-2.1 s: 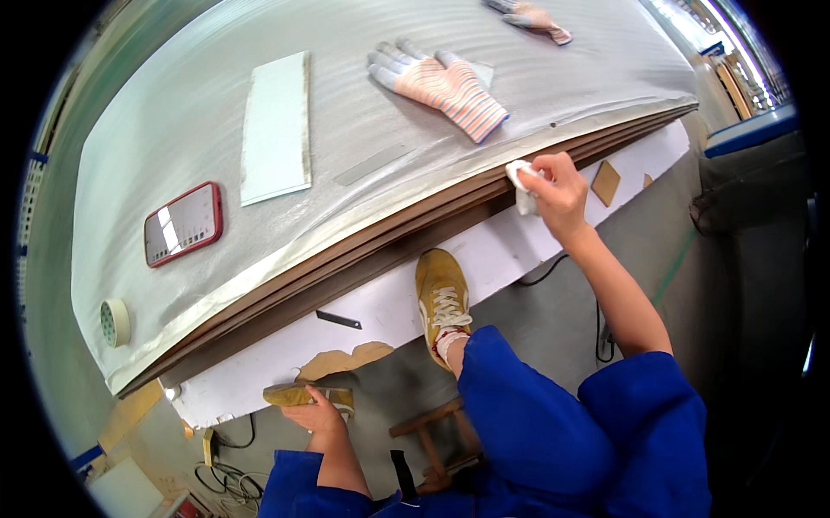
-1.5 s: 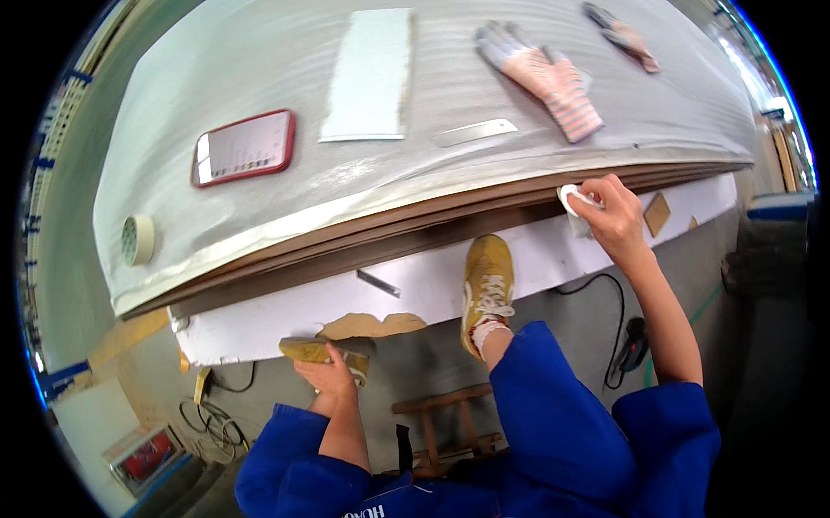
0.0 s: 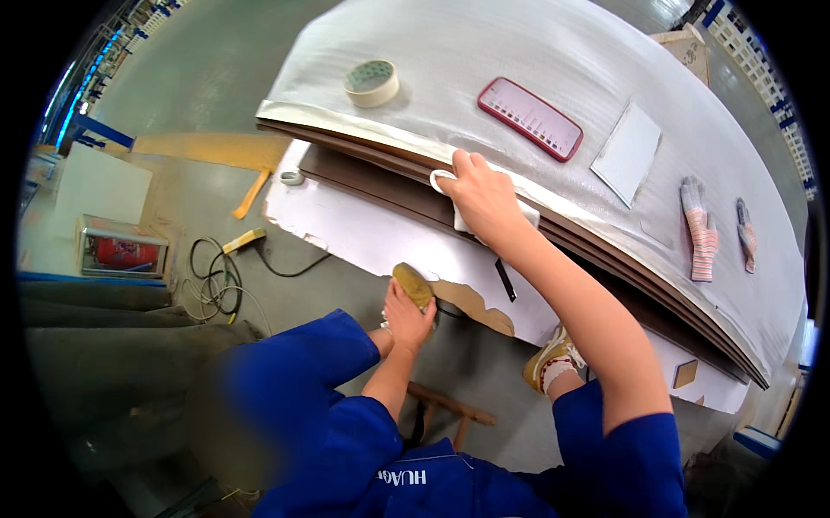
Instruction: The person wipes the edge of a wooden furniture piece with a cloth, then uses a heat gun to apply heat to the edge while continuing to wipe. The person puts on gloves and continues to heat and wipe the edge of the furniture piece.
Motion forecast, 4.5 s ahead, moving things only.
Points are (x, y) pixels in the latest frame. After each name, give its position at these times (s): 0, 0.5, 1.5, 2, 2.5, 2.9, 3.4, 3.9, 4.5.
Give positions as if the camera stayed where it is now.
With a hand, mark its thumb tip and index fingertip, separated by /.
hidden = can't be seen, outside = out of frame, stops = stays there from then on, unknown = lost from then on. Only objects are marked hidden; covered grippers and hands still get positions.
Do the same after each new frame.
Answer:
white cloth: (456, 205) (514, 235) (329, 164) (503, 228) (474, 213) (477, 215) (484, 214) (470, 209) (489, 217)
left hand: (431, 300)/(396, 277) (447, 367)/(448, 347) (443, 339)/(450, 325) (452, 332)/(455, 319) (459, 337)/(464, 320) (454, 333)/(464, 309) stops
right hand: (460, 190)/(447, 182) (515, 209)/(502, 204) (319, 136)/(317, 132) (507, 208)/(491, 194) (468, 193)/(461, 184) (480, 195)/(459, 175) (488, 197)/(467, 180) (474, 192)/(449, 171) (497, 203)/(474, 179)

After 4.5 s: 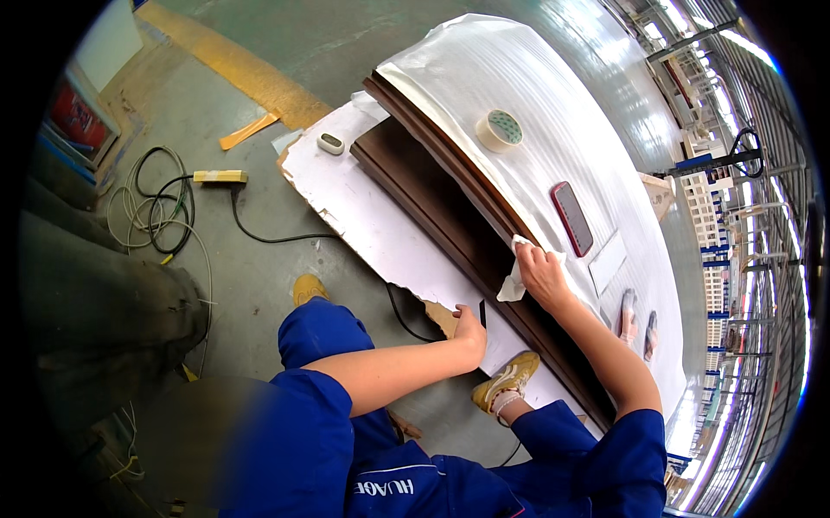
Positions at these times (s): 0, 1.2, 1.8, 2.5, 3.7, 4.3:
white cloth: (516, 272) (528, 285) (555, 323) (548, 304) (483, 252) (428, 191)
left hand: (454, 351)/(462, 334) (430, 358)/(429, 338) (432, 361)/(433, 339) (428, 361)/(429, 340) (441, 365)/(439, 338) (450, 371)/(443, 346)
right hand: (525, 264)/(519, 241) (530, 292)/(537, 277) (557, 329)/(564, 315) (552, 312)/(559, 290) (498, 235)/(501, 213) (442, 168)/(444, 157)

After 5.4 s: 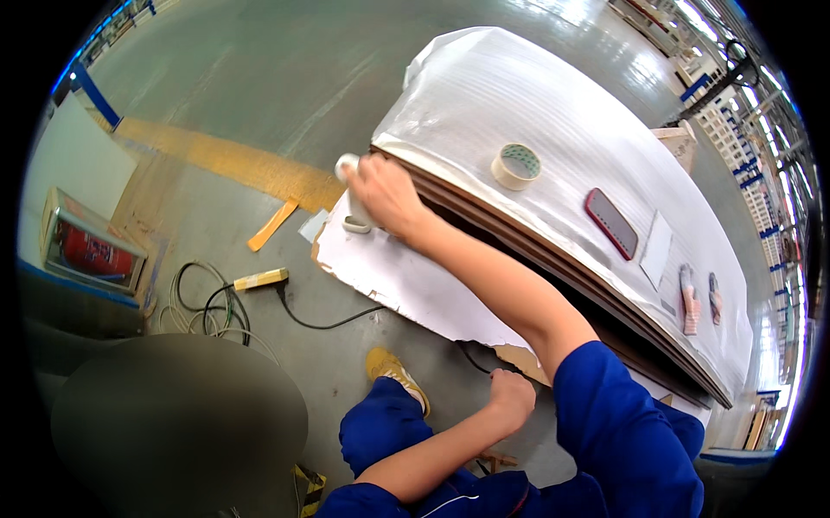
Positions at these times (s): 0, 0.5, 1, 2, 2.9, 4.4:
white cloth: (350, 184) (565, 336) (620, 428) (627, 463) (608, 470) hidden
left hand: (518, 401)/(516, 393) (541, 416)/(520, 403) (553, 301)/(555, 270) (589, 317)/(614, 308) (600, 318)/(623, 321) (615, 459)/(615, 449)
right hand: (360, 184)/(352, 173) (593, 316)/(577, 301) (627, 431)/(630, 427) (621, 498)/(624, 490) (607, 511)/(609, 502) (637, 467)/(645, 456)

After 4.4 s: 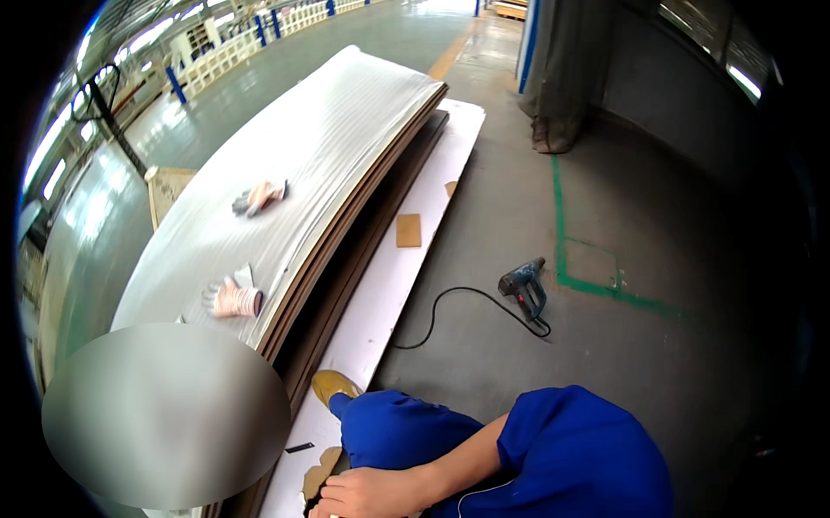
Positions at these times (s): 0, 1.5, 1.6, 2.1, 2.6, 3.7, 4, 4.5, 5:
white cloth: hidden outside (372, 508) (359, 507) (290, 502) (227, 506) (221, 511) outside outside
blue Bosch heat gun: (525, 285) (519, 310) (533, 310) (528, 322) (480, 225) (220, 481) (208, 491) (198, 478) (194, 483)
left hand: (348, 515)/(343, 504) (348, 513)/(355, 507) (345, 501)/(353, 495) outside/(337, 506) outside/(271, 508) (225, 504)/(225, 496) (223, 513)/(217, 504) (224, 515)/(212, 515) (238, 508)/(227, 511)
right hand: outside/(333, 509) (512, 328)/(525, 324) (511, 335)/(518, 342) (518, 339)/(532, 335) (478, 244)/(476, 245) (242, 449)/(252, 462) (236, 473)/(245, 470) (245, 473)/(247, 464) (238, 479)/(241, 470)

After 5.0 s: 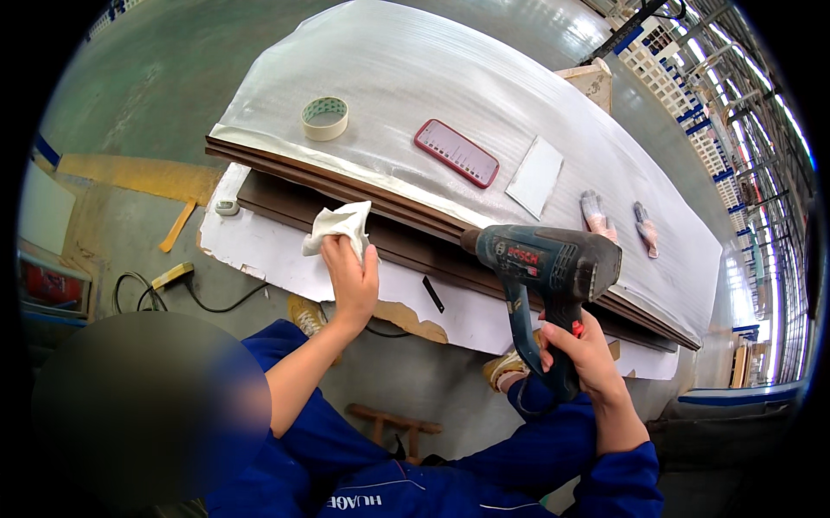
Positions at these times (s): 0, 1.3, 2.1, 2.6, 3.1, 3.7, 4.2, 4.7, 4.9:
white cloth: (340, 227) (444, 259) (502, 278) (396, 238) (400, 237) (465, 259) (475, 264) (510, 276) (528, 280)
blue Bosch heat gun: (547, 272) (595, 293) (627, 320) (614, 304) (592, 284) (612, 296) (627, 310) (640, 320) (646, 328)
left hand: (374, 248)/(354, 224) (434, 246)/(448, 243) (497, 270)/(509, 268) (389, 229)/(401, 227) (390, 230)/(401, 229) (455, 255)/(467, 253) (468, 260)/(481, 258) (503, 277)/(512, 273) (519, 282)/(528, 280)
right hand: (543, 326)/(545, 322) (590, 338)/(587, 345) (618, 358)/(611, 354) (603, 347)/(598, 347) (583, 330)/(578, 331) (604, 339)/(595, 339) (618, 349)/(609, 344) (632, 356)/(623, 353) (636, 361)/(629, 359)

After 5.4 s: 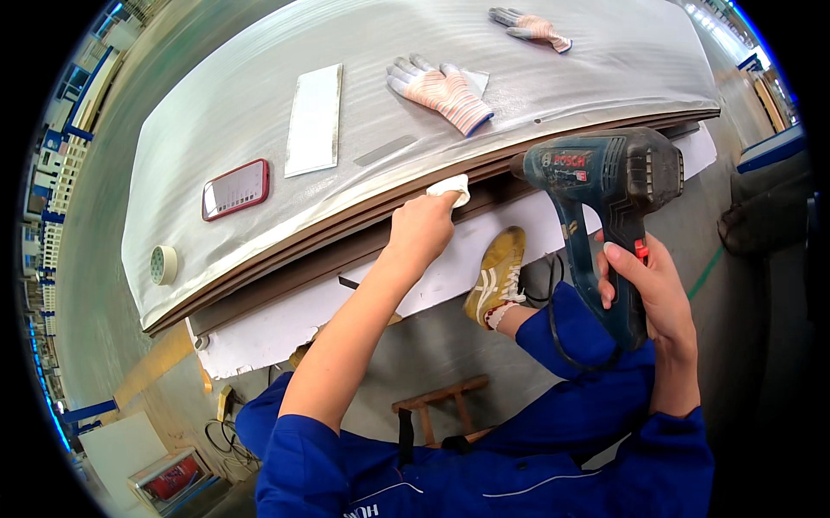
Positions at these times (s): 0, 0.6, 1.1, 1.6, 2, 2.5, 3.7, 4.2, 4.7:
white cloth: (450, 192) (473, 184) (285, 269) (231, 296) (211, 360) (222, 374) (214, 374) stops
blue Bosch heat gun: (602, 180) (626, 180) (429, 204) (146, 271) (108, 305) (88, 371) (163, 337) (145, 315) (303, 315)
left hand: (441, 213)/(452, 200) (467, 204)/(475, 193) (282, 290)/(288, 267) (230, 323)/(233, 307) (207, 381)/(210, 372) (208, 370)/(204, 361) (254, 398)/(260, 409) (241, 340)/(248, 349) (285, 351)/(281, 356)
right hand: (609, 245)/(600, 239) (633, 244)/(625, 235) (486, 303)/(481, 278) (158, 332)/(178, 305) (126, 374)/(139, 350) (133, 446)/(140, 414) (205, 443)/(220, 392) (192, 405)/(196, 377) (396, 480)/(327, 399)

